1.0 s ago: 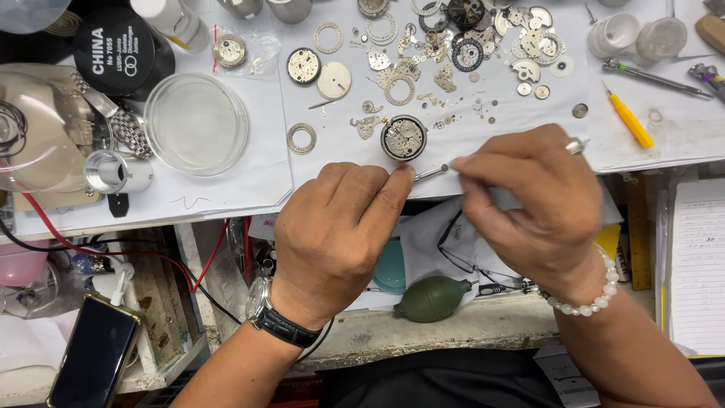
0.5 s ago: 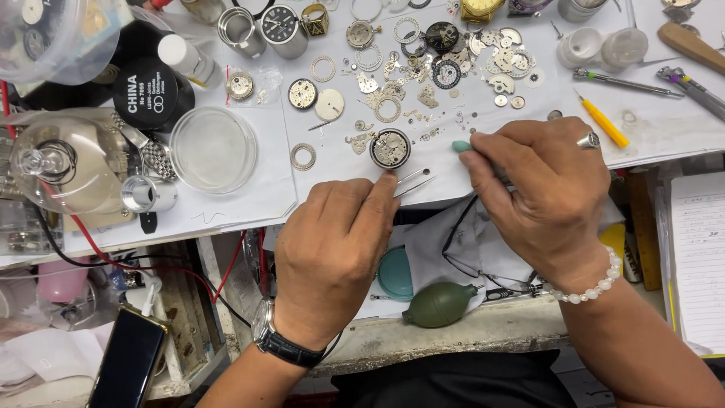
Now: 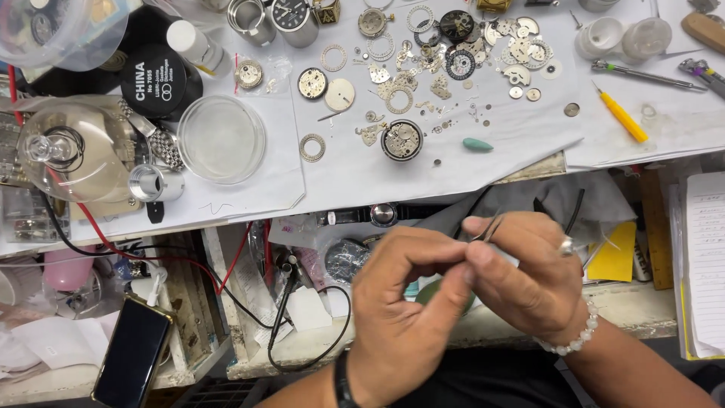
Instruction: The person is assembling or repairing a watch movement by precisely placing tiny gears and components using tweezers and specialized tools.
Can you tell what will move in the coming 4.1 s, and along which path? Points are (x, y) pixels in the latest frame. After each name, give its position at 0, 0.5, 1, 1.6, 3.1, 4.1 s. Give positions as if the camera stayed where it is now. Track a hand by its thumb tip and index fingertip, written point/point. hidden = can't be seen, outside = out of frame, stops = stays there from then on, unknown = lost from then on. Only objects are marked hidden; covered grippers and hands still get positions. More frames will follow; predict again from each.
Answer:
metal tweezers: (488, 230) (565, 250) (517, 231) (541, 218) (610, 174) (579, 203)
tiny round watch gear: (437, 162) (437, 162) (437, 162) (444, 161) (498, 128) (463, 171)
left hand: (467, 266)/(460, 250) (412, 194)/(376, 149) (351, 137)/(317, 81) (345, 136)/(327, 86) (371, 137)/(367, 108) (386, 160)/(381, 131)
right hand: (467, 251)/(479, 249) (627, 274)/(548, 218) (490, 212)/(481, 198) (502, 200)/(497, 189) (555, 164)/(564, 146) (533, 190)/(546, 183)

